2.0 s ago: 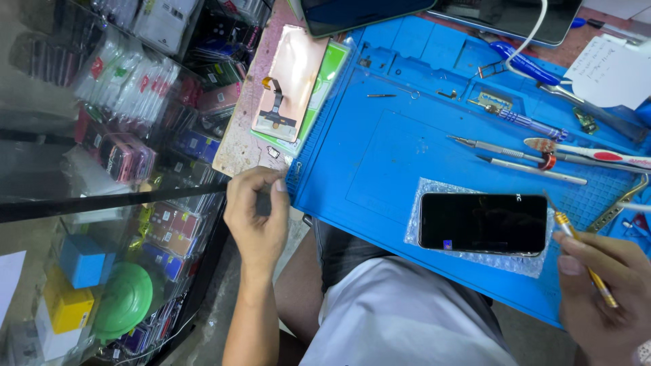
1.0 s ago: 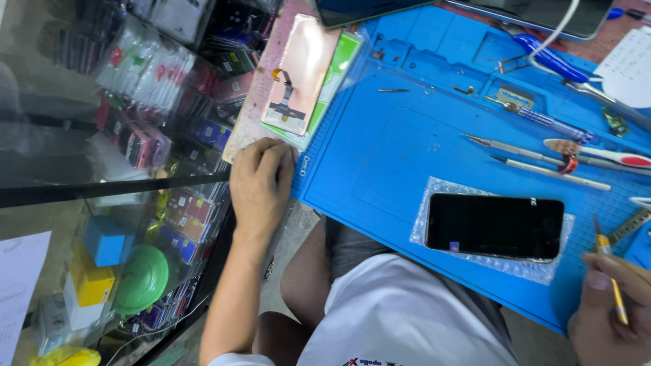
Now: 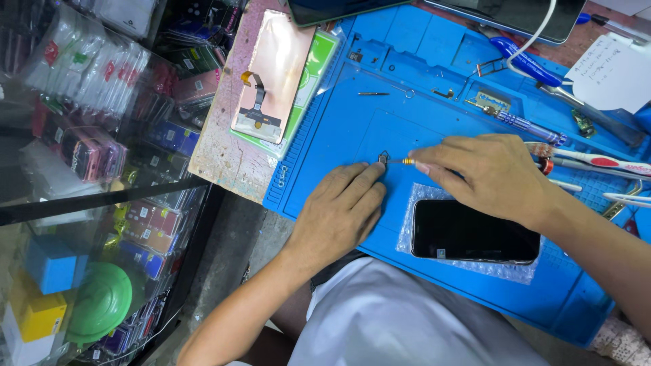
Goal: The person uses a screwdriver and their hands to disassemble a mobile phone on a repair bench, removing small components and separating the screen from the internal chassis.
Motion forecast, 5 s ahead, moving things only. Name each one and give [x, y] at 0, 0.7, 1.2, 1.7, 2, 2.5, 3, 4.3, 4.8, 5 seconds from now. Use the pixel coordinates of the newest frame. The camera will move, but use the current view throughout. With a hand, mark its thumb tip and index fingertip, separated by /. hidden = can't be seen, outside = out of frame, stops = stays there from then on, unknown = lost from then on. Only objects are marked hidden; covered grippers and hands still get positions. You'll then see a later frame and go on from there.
gold precision screwdriver: [435, 166] [434, 156] [431, 156] [428, 165] [464, 142] [486, 148] [516, 183] [492, 178] [495, 178] [505, 165]
small rectangular phone component: [384, 159] [381, 157] [383, 159] [382, 160] [384, 163] [403, 191] hidden hidden hidden hidden
left hand: [380, 206]/[381, 184] [380, 201]/[380, 182] [380, 202]/[380, 183] [377, 201]/[378, 184] [378, 201]/[378, 186] [387, 194]/[388, 182] [433, 178]/[435, 167] [369, 184]/[381, 164] stops
right hand: [422, 169]/[413, 158] [418, 167]/[413, 158] [421, 169]/[412, 159] [416, 172]/[410, 162] [448, 156]/[446, 145] [456, 152]/[488, 123] [499, 181]/[540, 179] [476, 176]/[516, 169] [480, 172]/[520, 167] [487, 161]/[528, 161]

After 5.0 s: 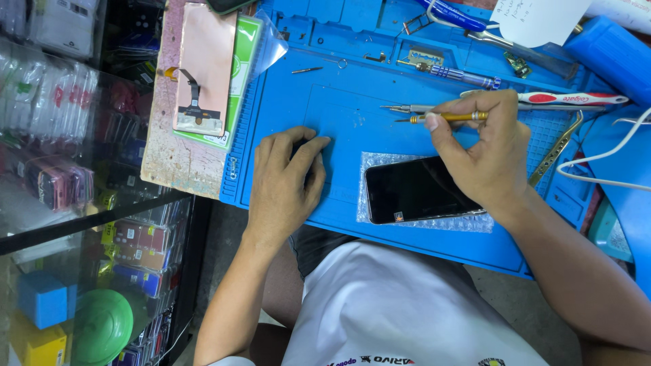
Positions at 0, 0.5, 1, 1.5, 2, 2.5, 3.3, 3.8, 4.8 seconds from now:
gold precision screwdriver: [445, 118] [440, 122] [440, 122] [449, 119] [459, 116] [464, 116] [460, 126] [462, 127] [440, 177]
left hand: [319, 160]/[325, 139] [319, 158]/[324, 139] [319, 157]/[324, 139] [320, 156]/[325, 137] [379, 140]/[389, 131] [386, 136]/[392, 131] [380, 134]/[391, 132] [380, 137]/[391, 131] [362, 127]/[376, 129]
right hand: [428, 117]/[464, 109] [426, 119]/[461, 108] [425, 119]/[459, 111] [436, 117]/[470, 109] [459, 111]/[486, 101] [459, 114]/[488, 98] [451, 125]/[482, 111] [451, 124]/[483, 111] [416, 175]/[454, 191]

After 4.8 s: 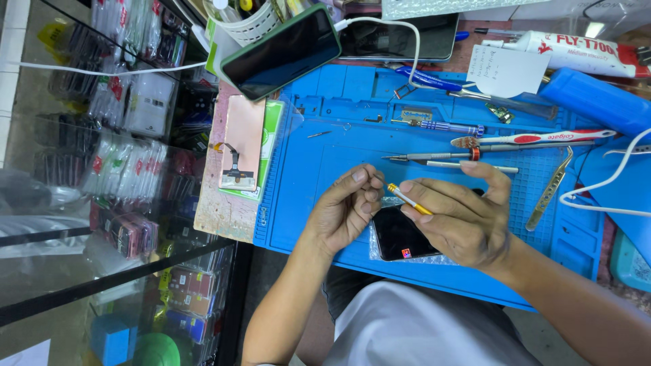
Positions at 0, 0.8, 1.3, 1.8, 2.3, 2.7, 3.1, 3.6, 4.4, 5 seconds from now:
gold precision screwdriver: [419, 207] [415, 205] [418, 204] [419, 203] [419, 201] [419, 201] [420, 200] [421, 199] [412, 171] [393, 144]
small rectangular phone component: [372, 177] [372, 177] [375, 178] [375, 179] [374, 177] [375, 177] [377, 177] [376, 178] [350, 188] [332, 195]
left hand: [360, 172]/[372, 173] [362, 174]/[373, 174] [365, 176]/[375, 174] [364, 177]/[375, 174] [364, 174]/[376, 174] [365, 175]/[376, 173] [366, 175]/[375, 172] [366, 177]/[377, 171] [375, 177]/[381, 157] [312, 182]/[312, 136]
right hand: [402, 207]/[428, 218] [398, 203]/[425, 215] [400, 202]/[425, 215] [403, 202]/[429, 219] [402, 202]/[428, 213] [401, 202]/[426, 220] [402, 201]/[425, 218] [403, 200]/[428, 214] [402, 179]/[409, 145] [384, 157]/[396, 116]

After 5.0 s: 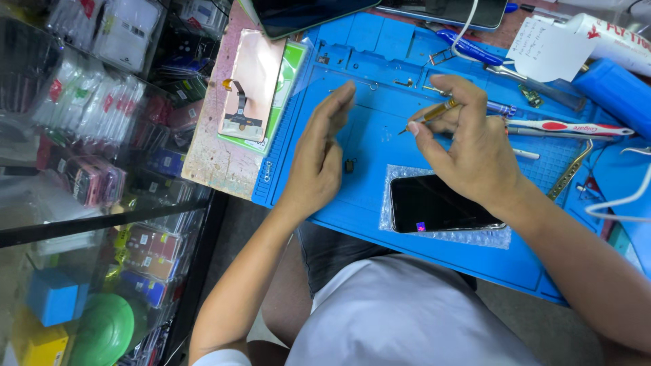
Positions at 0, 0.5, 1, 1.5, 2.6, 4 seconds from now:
gold precision screwdriver: [431, 114] [384, 112] [322, 109] [466, 116] [508, 169] [492, 172]
small rectangular phone component: [349, 166] [349, 166] [349, 166] [349, 166] [414, 134] [418, 141]
left hand: [331, 145]/[346, 91] [255, 147]/[247, 104] [258, 149]/[252, 107] [307, 143]/[307, 118] [412, 131]/[420, 137] [419, 137]/[428, 142]
right hand: [416, 128]/[444, 83] [372, 123]/[398, 91] [311, 123]/[326, 85] [442, 131]/[481, 98] [475, 158]/[536, 163] [465, 166]/[513, 175]

